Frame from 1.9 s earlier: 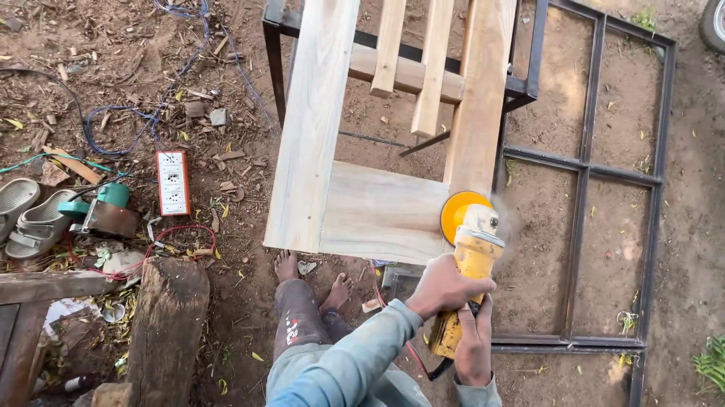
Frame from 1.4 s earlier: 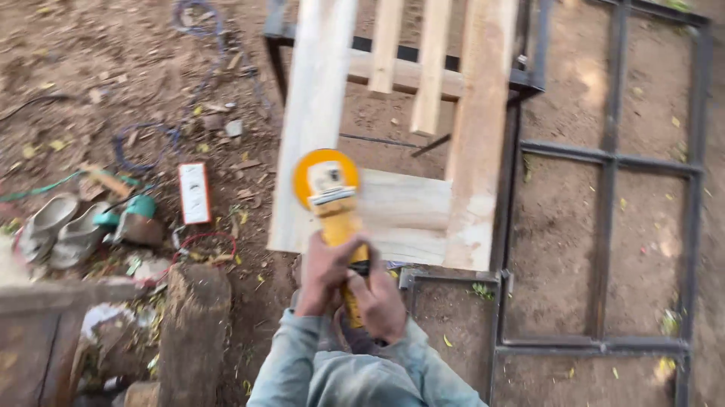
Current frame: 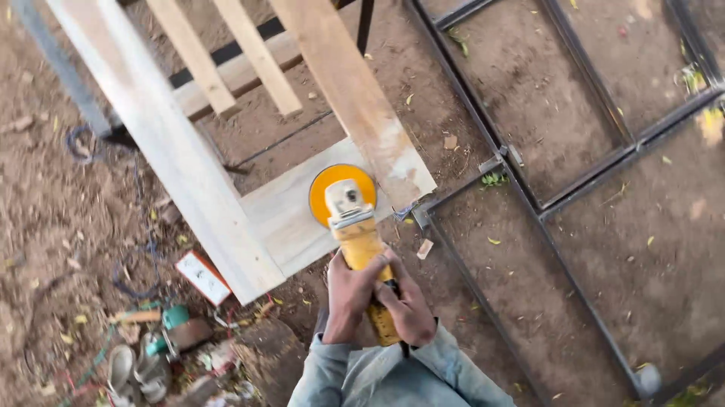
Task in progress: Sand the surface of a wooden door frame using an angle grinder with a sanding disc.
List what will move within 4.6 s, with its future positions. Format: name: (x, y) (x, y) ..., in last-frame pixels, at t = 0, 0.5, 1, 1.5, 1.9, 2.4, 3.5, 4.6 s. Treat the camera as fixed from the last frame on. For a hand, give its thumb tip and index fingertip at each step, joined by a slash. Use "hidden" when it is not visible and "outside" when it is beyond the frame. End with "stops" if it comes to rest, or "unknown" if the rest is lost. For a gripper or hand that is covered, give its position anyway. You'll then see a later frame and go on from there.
yellow angle grinder with sanding disc: (359, 241) (362, 246) (332, 276) (375, 250) (361, 263) (312, 302) (357, 279) (379, 309)
left hand: (387, 260)/(380, 251) (385, 259)/(381, 254) (356, 289)/(355, 284) (397, 268)/(394, 261) (386, 278)/(382, 276) (336, 309)/(334, 301) (385, 294)/(379, 286) (392, 339)/(377, 316)
right hand: (382, 284)/(385, 251) (377, 284)/(379, 253) (352, 316)/(358, 278) (388, 291)/(384, 262) (380, 304)/(378, 269) (338, 341)/(339, 298) (374, 319)/(370, 290) (405, 349)/(397, 320)

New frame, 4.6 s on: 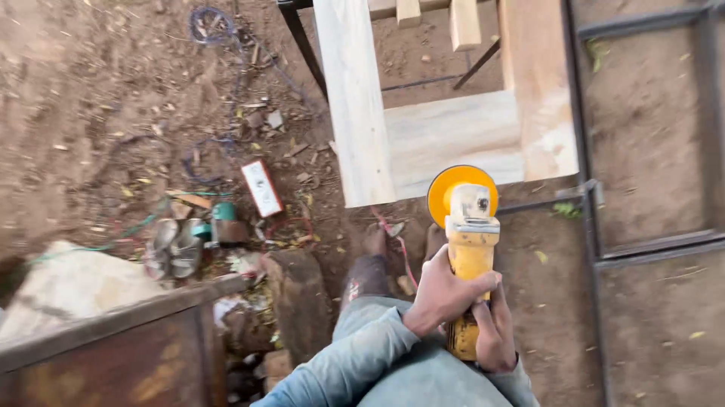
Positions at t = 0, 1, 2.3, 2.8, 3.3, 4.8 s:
yellow angle grinder with sanding disc: (471, 253) (412, 247) (429, 245) (518, 230) (404, 239) (486, 226)
left hand: (492, 277)/(473, 256) (433, 258)/(423, 249) (458, 256)/(450, 248) (544, 252)/(526, 236) (431, 249)/(427, 241) (515, 241)/(506, 233)
right hand: (478, 302)/(474, 275) (440, 278)/(428, 256) (456, 280)/(447, 252) (537, 267)/(525, 242) (432, 271)/(424, 249) (510, 264)/(500, 244)

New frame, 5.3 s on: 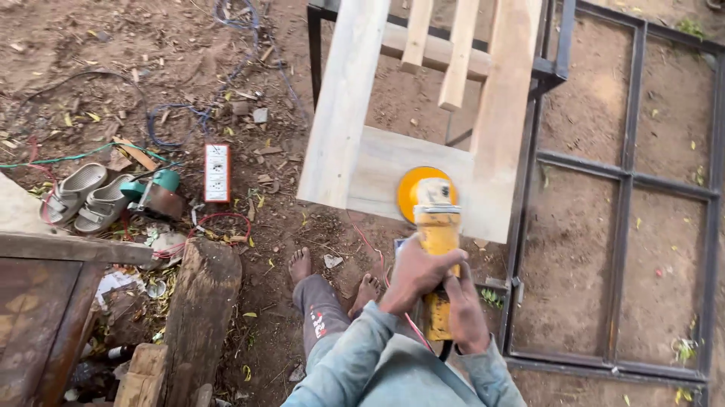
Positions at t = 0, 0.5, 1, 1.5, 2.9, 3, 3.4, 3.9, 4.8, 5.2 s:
yellow angle grinder with sanding disc: (438, 237) (400, 227) (477, 240) (377, 196) (380, 121) (380, 122) (355, 198) (340, 296) (441, 280) (532, 300)
left hand: (461, 253)/(451, 245) (421, 236)/(416, 232) (493, 253)/(479, 253) (401, 207)/(398, 207) (394, 133)/(389, 139) (397, 135)/(392, 142) (375, 211)/(371, 211) (360, 309)/(354, 293) (465, 298)/(456, 290) (561, 317)/(542, 301)
right hand: (449, 273)/(443, 256) (416, 263)/(413, 245) (483, 272)/(478, 255) (395, 230)/(391, 215) (388, 150)/(383, 145) (390, 147)/(383, 143) (365, 231)/(366, 215) (345, 335)/(358, 305) (452, 321)/(454, 301) (530, 337)/(526, 321)

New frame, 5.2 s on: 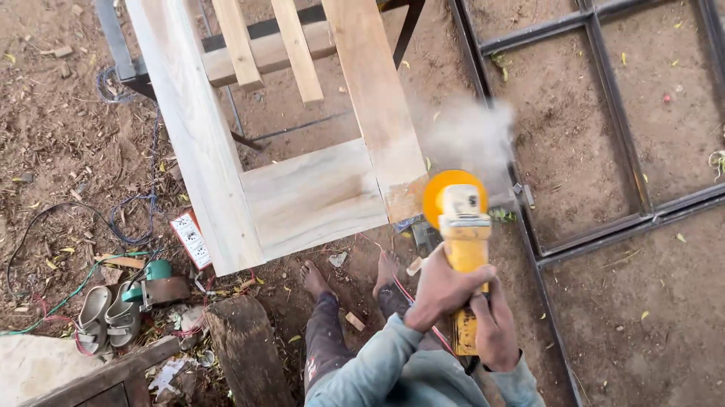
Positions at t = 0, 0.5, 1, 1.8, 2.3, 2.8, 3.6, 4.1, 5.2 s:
yellow angle grinder with sanding disc: (467, 251) (417, 233) (275, 259) (356, 223) (294, 260) (396, 240) (429, 270) (477, 235) (409, 232)
left hand: (489, 269)/(475, 250) (439, 252)/(426, 237) (304, 264)/(304, 258) (368, 238)/(363, 229) (320, 270)/(320, 264) (415, 260)/(407, 246) (452, 284)/(437, 268) (512, 258)/(490, 237) (429, 253)/(412, 226)
right hand: (477, 292)/(478, 269) (425, 274)/(430, 249) (301, 293)/(311, 260) (374, 263)/(373, 250) (319, 299)/(326, 270) (411, 279)/(411, 259) (441, 308)/(449, 280) (492, 283)/(495, 245) (413, 276)/(425, 231)

